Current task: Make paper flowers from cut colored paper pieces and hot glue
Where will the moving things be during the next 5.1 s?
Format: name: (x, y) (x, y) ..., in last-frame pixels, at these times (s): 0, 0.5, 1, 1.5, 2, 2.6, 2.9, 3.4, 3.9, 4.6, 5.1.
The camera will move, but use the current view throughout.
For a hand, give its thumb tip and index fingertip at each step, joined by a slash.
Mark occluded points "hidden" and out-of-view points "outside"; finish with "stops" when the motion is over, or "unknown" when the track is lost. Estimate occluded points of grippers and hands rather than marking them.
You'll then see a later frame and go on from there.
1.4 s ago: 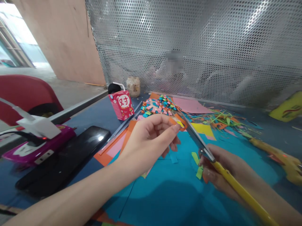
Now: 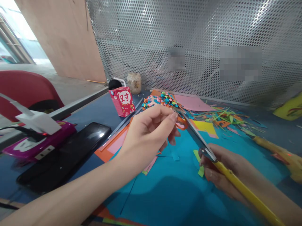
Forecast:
left hand: (176, 115)/(179, 125) (178, 115)/(180, 126) (177, 114)/(179, 125) (178, 113)/(178, 124) (176, 114)/(181, 124) (176, 115)/(180, 124) (177, 113)/(178, 120) (176, 115)/(173, 111) (176, 117)/(173, 114) (178, 120)/(176, 112) (178, 120)/(176, 113)
right hand: (197, 167)/(204, 167) (198, 167)/(204, 166) (200, 166)/(206, 164) (199, 166)/(204, 165) (199, 165)/(207, 168) (198, 166)/(207, 170) (198, 166)/(209, 170) (199, 165)/(210, 171) (199, 166)/(211, 172) (199, 165)/(210, 172) (200, 165)/(216, 173)

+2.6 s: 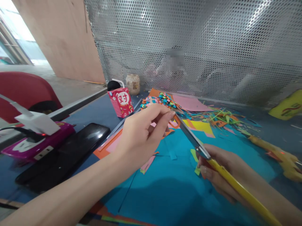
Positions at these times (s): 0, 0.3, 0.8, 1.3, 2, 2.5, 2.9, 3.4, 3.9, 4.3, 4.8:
thin orange paper loop: (176, 120) (175, 119) (175, 118) (176, 118) (178, 120) (179, 120) (180, 122) (181, 122) (181, 122) (181, 123) (178, 125)
left hand: (171, 115)/(176, 123) (173, 113)/(173, 119) (172, 115)/(168, 111) (171, 117)/(169, 113) (173, 120)/(171, 112) (173, 120)/(171, 113) (176, 122)/(173, 113) (177, 123)/(174, 113) (178, 125)/(176, 114) (177, 129)/(177, 116) (175, 124)/(174, 113)
right hand: (193, 164)/(202, 168) (193, 164)/(204, 168) (193, 163)/(205, 168) (194, 164)/(206, 170) (194, 163)/(205, 169) (195, 163)/(211, 171) (195, 162)/(205, 169) (196, 162)/(210, 171) (196, 161)/(208, 169) (196, 162)/(208, 170) (195, 155)/(207, 163)

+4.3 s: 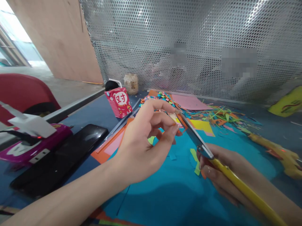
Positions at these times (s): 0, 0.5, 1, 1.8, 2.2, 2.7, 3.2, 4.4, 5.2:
scissors with red and yellow handles: (213, 160) (212, 156) (199, 139) (201, 147) (205, 135) stops
thin orange paper loop: (180, 122) (177, 125) (168, 120) (172, 124) (173, 156) (174, 165) stops
left hand: (176, 129)/(175, 116) (174, 124)/(172, 113) (170, 118)/(165, 115) (176, 126)/(172, 125) (161, 151)/(163, 141) (158, 155)/(167, 136) (175, 143)/(182, 124) (180, 165)/(188, 147) (201, 172)/(198, 149)
right hand: (196, 163)/(209, 171) (195, 156)/(208, 164) (195, 141)/(204, 140) (177, 126)/(178, 128) (180, 157)/(178, 158) (181, 137)/(176, 139) (181, 147)/(180, 151) (205, 125)/(198, 114) (219, 157)/(216, 170)

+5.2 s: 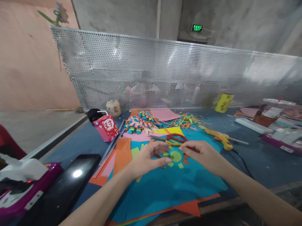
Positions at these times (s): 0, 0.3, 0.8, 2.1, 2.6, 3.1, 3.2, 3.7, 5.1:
yellow hot glue gun: (220, 137) (220, 137) (220, 137) (219, 124) (198, 134) (196, 135) (196, 135) (196, 135) (196, 139)
light green paper cutout with tabs: (176, 157) (171, 153) (167, 148) (162, 140) stops
left hand: (172, 160)/(171, 148) (170, 154)/(164, 151) (167, 151)/(161, 148) (156, 148)/(161, 146) (156, 150)/(161, 150) (156, 149)/(161, 148) (156, 149)/(161, 147) (157, 149)/(161, 149) (158, 149)/(162, 151)
right hand: (180, 149)/(181, 157) (174, 151)/(178, 154) (170, 148)/(172, 146) (214, 129)/(222, 128) (201, 145)/(207, 136) (203, 147)/(206, 139) (203, 147)/(206, 140) (203, 147)/(207, 141) (206, 151)/(207, 144)

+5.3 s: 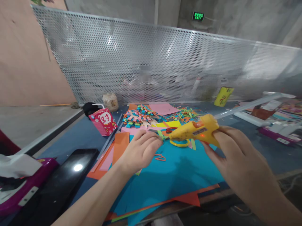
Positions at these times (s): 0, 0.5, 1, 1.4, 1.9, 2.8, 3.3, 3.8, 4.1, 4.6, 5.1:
yellow hot glue gun: (197, 130) (198, 130) (200, 130) (198, 129) (198, 131) (201, 128) (210, 129) (216, 130) stops
light green paper cutout with tabs: (162, 135) (162, 136) (162, 136) (163, 136) (163, 136) (161, 136) (157, 133) (153, 130) (154, 129) (157, 133) (164, 133)
thin orange paper loop: (160, 159) (160, 159) (160, 159) (160, 159) (160, 159) (160, 159) (160, 159) (160, 159) (162, 152) (171, 125) (169, 133)
left hand: (158, 143)/(161, 145) (158, 143)/(162, 145) (158, 143)/(161, 144) (158, 144)/(162, 145) (158, 144)/(161, 146) (157, 142)/(161, 143) (154, 133)/(148, 129) (152, 131)/(142, 124) (152, 132)/(142, 124) (152, 135)/(152, 131) (158, 146)/(165, 150)

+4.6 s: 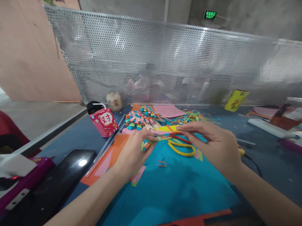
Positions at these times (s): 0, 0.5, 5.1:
light green paper cutout with tabs: (159, 139) (166, 142) (169, 145)
thin orange paper loop: (176, 132) (172, 142) hidden
left hand: (154, 141)/(153, 137) (159, 157)/(167, 162) (158, 157)/(166, 159)
right hand: (185, 133)/(181, 131) (186, 148)/(177, 146) unknown

